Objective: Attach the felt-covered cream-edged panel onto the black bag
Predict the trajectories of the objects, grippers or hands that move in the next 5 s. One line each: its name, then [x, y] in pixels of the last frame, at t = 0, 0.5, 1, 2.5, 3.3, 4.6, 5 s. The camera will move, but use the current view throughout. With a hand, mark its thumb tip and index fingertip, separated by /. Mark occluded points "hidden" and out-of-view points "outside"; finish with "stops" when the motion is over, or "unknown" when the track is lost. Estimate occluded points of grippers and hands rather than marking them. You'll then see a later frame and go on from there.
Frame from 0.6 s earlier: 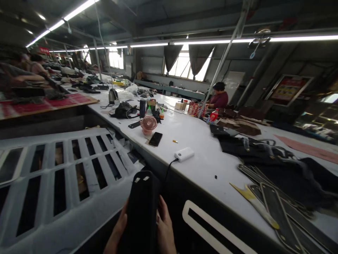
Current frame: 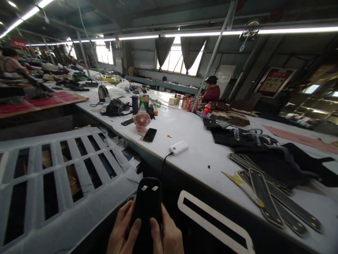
black bag: [147, 215] [151, 220] [152, 220] [144, 229] [141, 227] [153, 222] [157, 229]
left hand: [135, 219]/[137, 201] [145, 215]/[148, 208] [145, 211]/[144, 197] [140, 200]/[147, 196] [98, 251]/[102, 218] [143, 217]/[144, 196] [147, 213]/[150, 194]
right hand: [154, 220]/[158, 201] [161, 210]/[156, 222] [163, 205]/[157, 209] [156, 204]/[153, 217] [172, 207]/[177, 196] unknown

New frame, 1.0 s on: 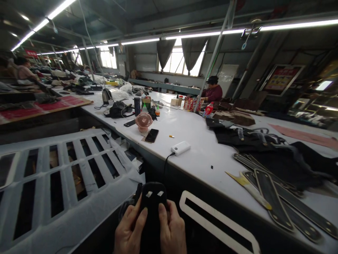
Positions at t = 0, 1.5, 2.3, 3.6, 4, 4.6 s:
black bag: [152, 219] [144, 227] [142, 225] [153, 220] [158, 227] [166, 232]
left hand: [146, 210]/[145, 196] [141, 198]/[148, 194] [99, 247]/[104, 215] [143, 215]/[145, 195] [147, 211]/[151, 193] [163, 230]/[163, 203]
right hand: [163, 203]/[157, 208] [156, 202]/[153, 216] [173, 206]/[178, 195] unknown

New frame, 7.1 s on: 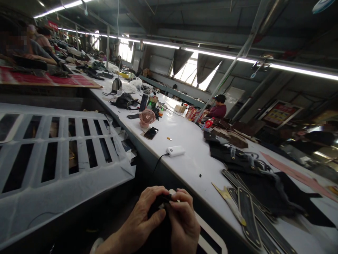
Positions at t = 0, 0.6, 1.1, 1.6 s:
black bag: [161, 229] [162, 227] [161, 218] [154, 223]
left hand: [164, 210]/[168, 194] [160, 204]/[164, 191] [162, 196]/[161, 188] [153, 196]/[155, 187]
right hand: [170, 206]/[170, 211] [178, 201]/[175, 201] [174, 201]/[169, 210] [169, 201]/[165, 204]

